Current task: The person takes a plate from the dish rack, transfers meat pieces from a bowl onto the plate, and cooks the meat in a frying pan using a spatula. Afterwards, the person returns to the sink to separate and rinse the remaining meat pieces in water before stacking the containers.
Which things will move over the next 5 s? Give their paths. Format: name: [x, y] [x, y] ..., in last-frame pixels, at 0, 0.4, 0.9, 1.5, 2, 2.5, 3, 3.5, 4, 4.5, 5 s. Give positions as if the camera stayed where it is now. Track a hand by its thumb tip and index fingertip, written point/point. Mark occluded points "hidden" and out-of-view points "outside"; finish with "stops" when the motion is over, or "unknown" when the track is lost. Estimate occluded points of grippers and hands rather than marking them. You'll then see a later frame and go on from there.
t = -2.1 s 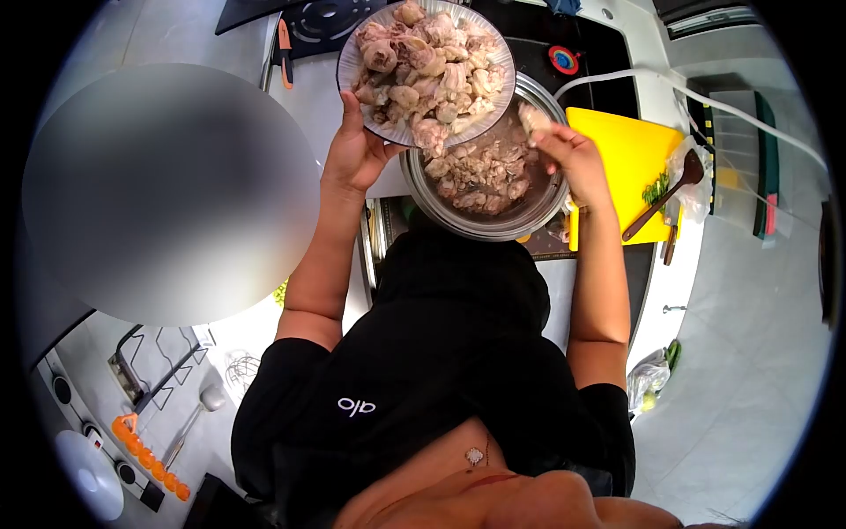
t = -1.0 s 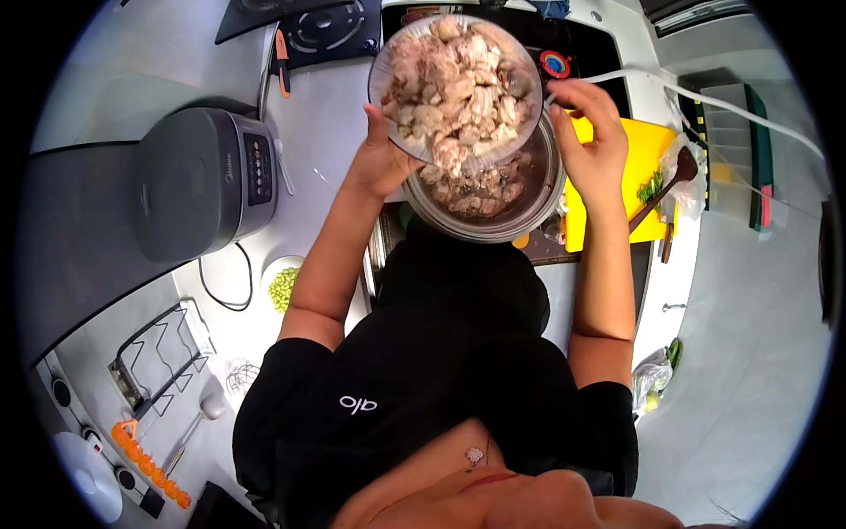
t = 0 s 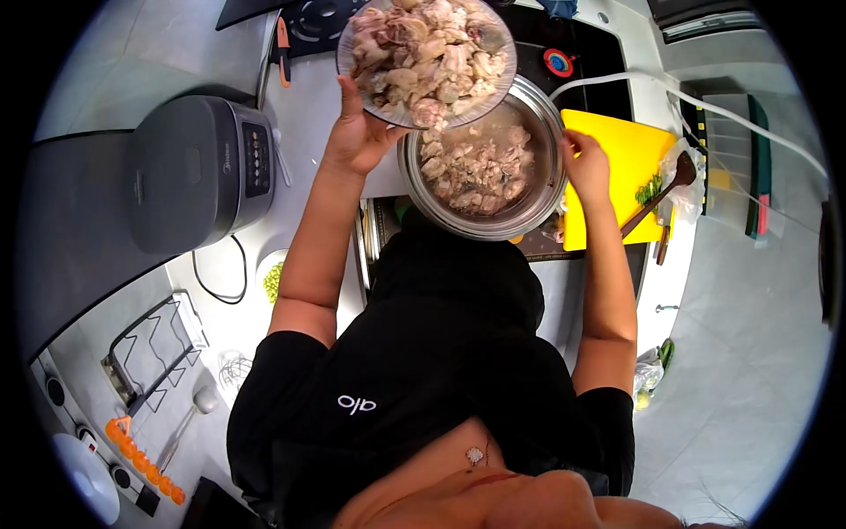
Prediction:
white ribbed plate with dark rim: [427, 56] [403, 56] [426, 76] [454, 101] [515, 163] [533, 277] [523, 393] [510, 450] [563, 509] [564, 527] outside
dark wooden spatula: [662, 193] [662, 193] [662, 193] [662, 193] [667, 197] [688, 215] [625, 157] [419, 176] outside outside outside
pile of meat pieces: [426, 56] [396, 56] [423, 75] [450, 99] [513, 162] [530, 278] [521, 394] [510, 450] [565, 509] [565, 527] outside
left hand: [340, 76]/[391, 66] [319, 81]/[368, 68] [347, 98]/[391, 87] [359, 118]/[411, 103] [467, 236]/[474, 181] [494, 361]/[495, 297] [502, 442]/[498, 391] [533, 476]/[501, 444] [602, 505]/[569, 500] [596, 525]/[575, 520] outside
right hand: [560, 142]/[566, 134] [552, 141]/[556, 123] [514, 150]/[509, 142] [532, 178]/[527, 158] [634, 225]/[654, 220] [639, 263]/[647, 254] [624, 242]/[611, 226] [561, 215]/[529, 212] [527, 453]/[506, 453] outside outside

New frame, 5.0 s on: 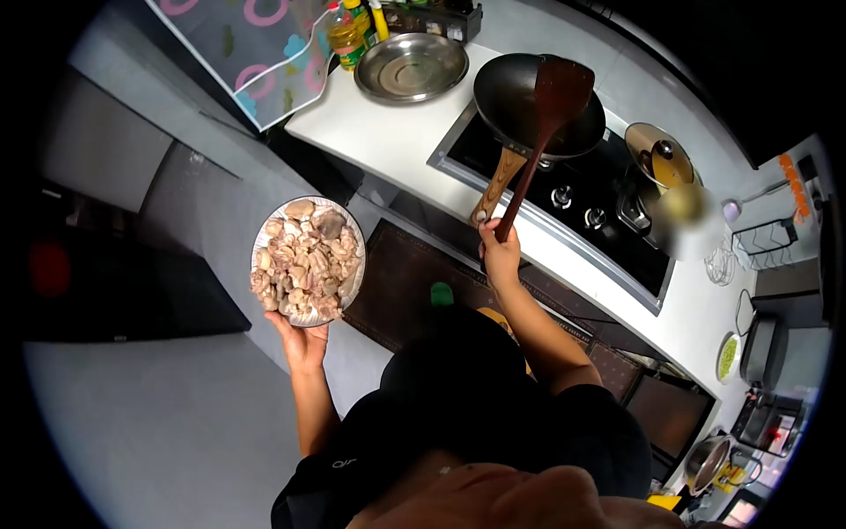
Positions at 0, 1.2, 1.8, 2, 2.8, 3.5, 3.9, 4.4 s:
white ribbed plate with dark rim: [308, 261] [294, 122] [294, 117] [300, 120] [357, 114] [451, 108] [362, 114] [208, 219]
dark wooden spatula: [539, 148] [571, 93] [566, 130] [579, 129] [635, 356] [685, 434] [658, 492] outside
black frying pan with wooden handle: [537, 106] [547, 120] [553, 129] [551, 131] [555, 159] stops
pile of meat pieces: [307, 261] [291, 122] [292, 116] [298, 119] [354, 112] [447, 106] [358, 111] [206, 217]
left hand: [265, 312]/[286, 281] [233, 136]/[270, 134] [231, 127]/[272, 128] [235, 128]/[278, 133] [271, 102]/[325, 121] [340, 84]/[396, 107] [236, 109]/[310, 119] [133, 219]/[185, 214]
right hand: [482, 226]/[490, 225] [524, 188]/[539, 192] [520, 211]/[528, 220] [523, 214]/[532, 227] [552, 420]/[544, 428] [623, 492]/[614, 501] [590, 528]/[587, 521] outside

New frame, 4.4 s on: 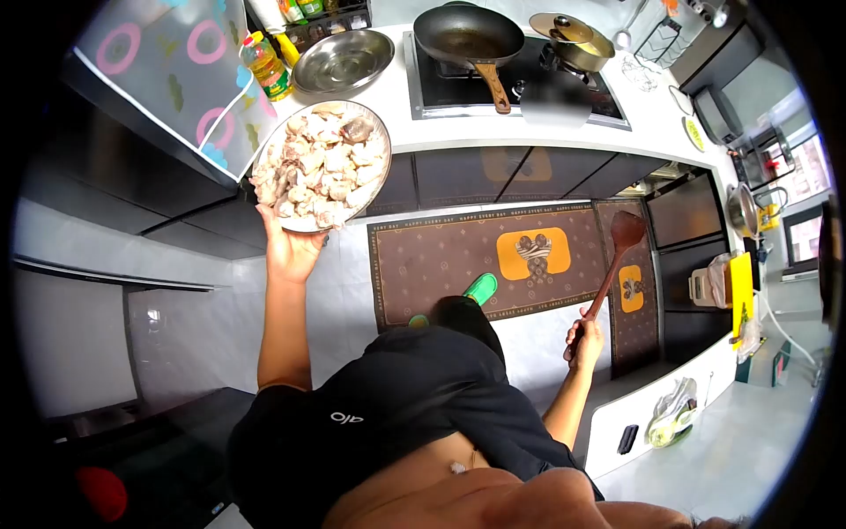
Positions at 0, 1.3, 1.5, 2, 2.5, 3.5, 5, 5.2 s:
white ribbed plate with dark rim: [322, 165] [342, 218] [342, 220] [342, 221] [344, 227] [378, 160] [397, 155] [393, 159]
dark wooden spatula: [609, 275] [607, 321] [601, 326] [598, 312] [596, 303] [360, 283] [375, 275] [368, 291]
pile of meat pieces: [320, 165] [330, 200] [337, 199] [347, 192] [349, 181] [420, 109] [416, 117] [418, 118]
left hand: [256, 206]/[292, 180] [287, 267]/[313, 233] [287, 264]/[314, 231] [290, 260]/[320, 230] [297, 264]/[325, 234] [343, 166]/[369, 157] [361, 144]/[385, 145] [357, 146]/[383, 147]
right hand: [586, 317]/[582, 311] [593, 347]/[591, 340] [586, 354]/[582, 350] [580, 355]/[580, 345] [579, 362]/[582, 349] [427, 356]/[419, 330] [430, 330]/[428, 308] [422, 335]/[427, 325]

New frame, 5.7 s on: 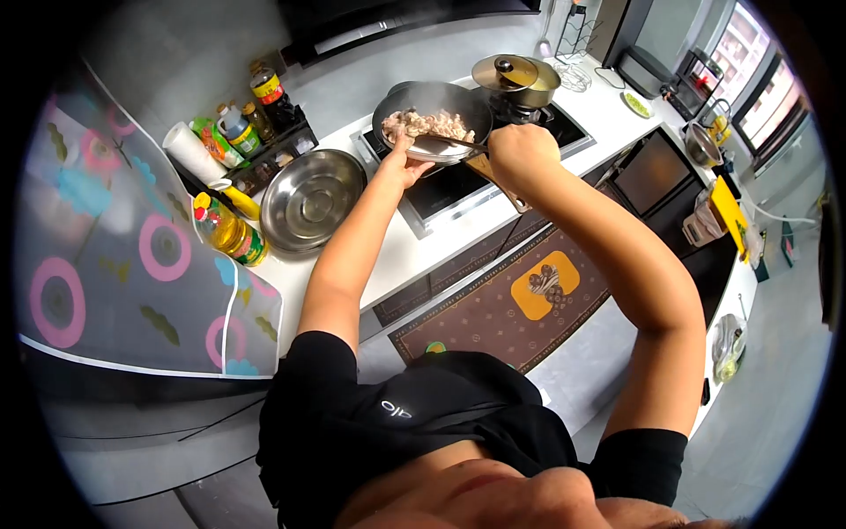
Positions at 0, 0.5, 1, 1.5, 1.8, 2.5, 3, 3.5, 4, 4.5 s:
white ribbed plate with dark rim: [432, 145] [428, 137] [427, 134] [421, 135] [415, 136] [417, 136] [469, 134] [651, 138] [709, 144] [717, 134]
dark wooden spatula: [460, 143] [449, 108] [461, 133] [455, 103] [449, 129] [435, 114] [603, 133] [703, 269] [721, 237] [730, 214]
pile of meat pieces: [427, 127] [433, 115] [438, 122] [452, 115] [452, 115] [452, 115] [452, 115] [452, 115] [452, 115] hidden
left hand: [401, 128]/[414, 140] [398, 124]/[410, 139] [397, 128]/[413, 141] [393, 132]/[409, 142] [387, 135]/[405, 145] [388, 136]/[409, 143] [431, 126]/[443, 135] [636, 123]/[636, 134] [698, 124]/[698, 135] [711, 118]/[709, 128]
right hand: [507, 158]/[506, 158] [495, 121]/[496, 120] [510, 152]/[511, 154] [511, 118]/[513, 120] [500, 149]/[501, 153] [495, 137]/[500, 142] [645, 211]/[646, 194] [705, 319]/[707, 314] [719, 269]/[720, 269] [733, 235]/[734, 235]

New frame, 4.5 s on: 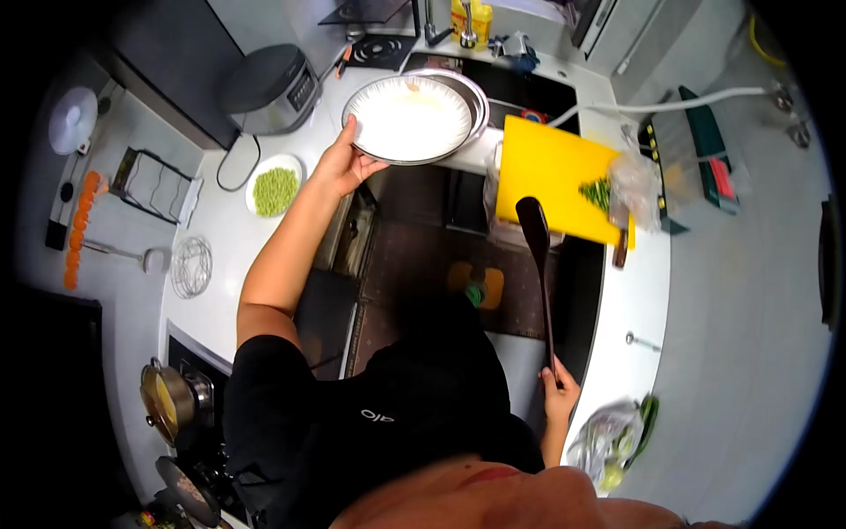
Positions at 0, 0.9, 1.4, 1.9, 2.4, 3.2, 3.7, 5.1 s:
white ribbed plate with dark rim: [407, 119] [475, 39] [477, 36] [480, 40] [452, 60] [432, 62] [428, 52] [535, 154]
dark wooden spatula: [543, 284] [605, 226] [604, 199] [544, 92] [507, 94] [459, 100] [512, 92] [558, 92]
red and blue sink stopper: [533, 118] [533, 118] [533, 118] [533, 118] [529, 117] [473, 131] stops
left hand: [352, 115]/[377, 126] [469, 25]/[463, 37] [479, 27]/[464, 31] [464, 29]/[459, 36] [417, 41]/[415, 57] [395, 48]/[396, 62] [393, 46]/[394, 57] [489, 154]/[483, 153]
right hand: [547, 369]/[555, 355] [566, 284]/[576, 277] [566, 248]/[574, 246] [578, 117]/[579, 117] [518, 116]/[516, 116] [475, 120]/[472, 118] [531, 107]/[529, 107] [580, 156]/[574, 151]

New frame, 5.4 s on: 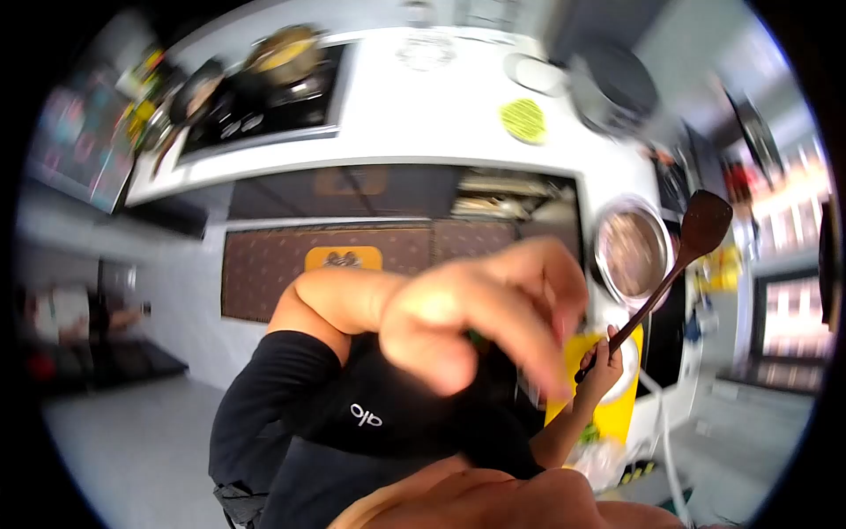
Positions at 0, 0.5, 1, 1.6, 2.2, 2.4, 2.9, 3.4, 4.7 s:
dark wooden spatula: [664, 282] [257, 136] [169, 99] [159, 111] [161, 115] [162, 105] [159, 107] [149, 122] [129, 122]
pile of meat pieces: [201, 95] [201, 95] [201, 95] [197, 102] [208, 96] [209, 97] [213, 99] [189, 104] [173, 114]
left hand: [446, 386]/[539, 397] [75, 365]/[89, 369] [58, 336]/[65, 311] [76, 293]/[82, 272] [120, 277]/[128, 272] [143, 293]/[152, 289] [158, 330]/[166, 330] [139, 291]/[146, 292] [148, 295]/[155, 296]
right hand: [603, 339]/[607, 327] [282, 204]/[286, 192] [194, 122]/[195, 113] [165, 95]/[168, 85] [161, 103]/[167, 99] [164, 93]/[169, 89] [161, 100]/[165, 97] [143, 109]/[146, 106] [122, 114]/[126, 110]

